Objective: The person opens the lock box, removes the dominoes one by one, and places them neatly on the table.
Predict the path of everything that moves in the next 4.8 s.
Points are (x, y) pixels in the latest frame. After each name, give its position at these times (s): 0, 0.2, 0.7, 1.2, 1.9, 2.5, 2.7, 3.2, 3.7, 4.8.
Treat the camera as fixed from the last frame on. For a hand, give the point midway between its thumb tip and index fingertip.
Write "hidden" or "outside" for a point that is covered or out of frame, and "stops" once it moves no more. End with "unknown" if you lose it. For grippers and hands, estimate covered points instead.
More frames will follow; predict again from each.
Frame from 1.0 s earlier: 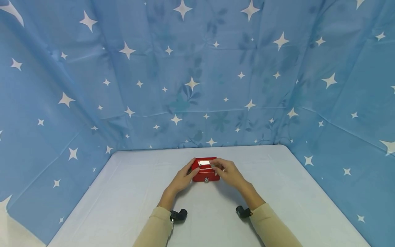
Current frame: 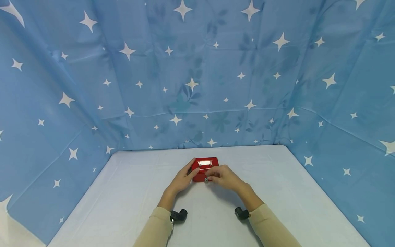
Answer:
right hand: (210, 179) (210, 182) (211, 187) (211, 186) (210, 186) stops

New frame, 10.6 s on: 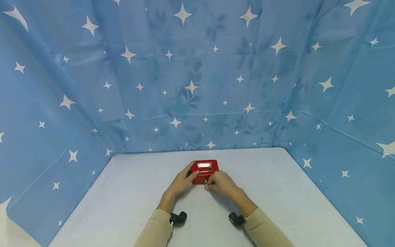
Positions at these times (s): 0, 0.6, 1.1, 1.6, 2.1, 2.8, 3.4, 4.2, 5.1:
right hand: (210, 189) (211, 180) (213, 172) stops

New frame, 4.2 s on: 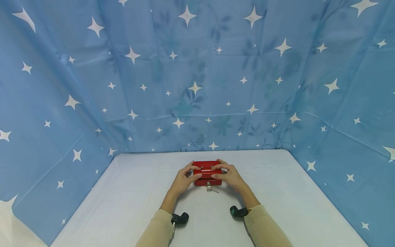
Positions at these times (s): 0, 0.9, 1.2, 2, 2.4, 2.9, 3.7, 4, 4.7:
left hand: (203, 172) (202, 170) (200, 167) (197, 161) (196, 160) (196, 158) (196, 153) (196, 152) (196, 150)
right hand: (215, 172) (216, 168) (218, 167) (221, 162) (222, 160) (222, 158) (222, 153) (221, 151) (222, 149)

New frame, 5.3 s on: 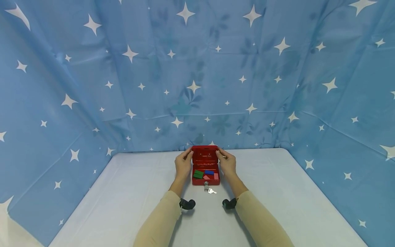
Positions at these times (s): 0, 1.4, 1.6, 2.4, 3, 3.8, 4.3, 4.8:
left hand: (194, 150) (193, 158) (192, 161) (199, 170) stops
right hand: (220, 150) (223, 151) (221, 153) (216, 165) (215, 172) (217, 177) stops

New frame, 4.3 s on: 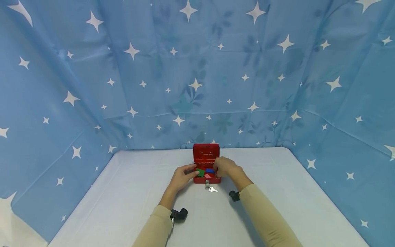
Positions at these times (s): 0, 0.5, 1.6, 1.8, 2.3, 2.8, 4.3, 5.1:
pink domino: hidden (216, 173) (216, 173) (216, 173) (214, 172) (214, 169) (221, 166) (222, 168)
right hand: (219, 176) (218, 176) (218, 175) (218, 176) (217, 173) (216, 169) (224, 166) (225, 168)

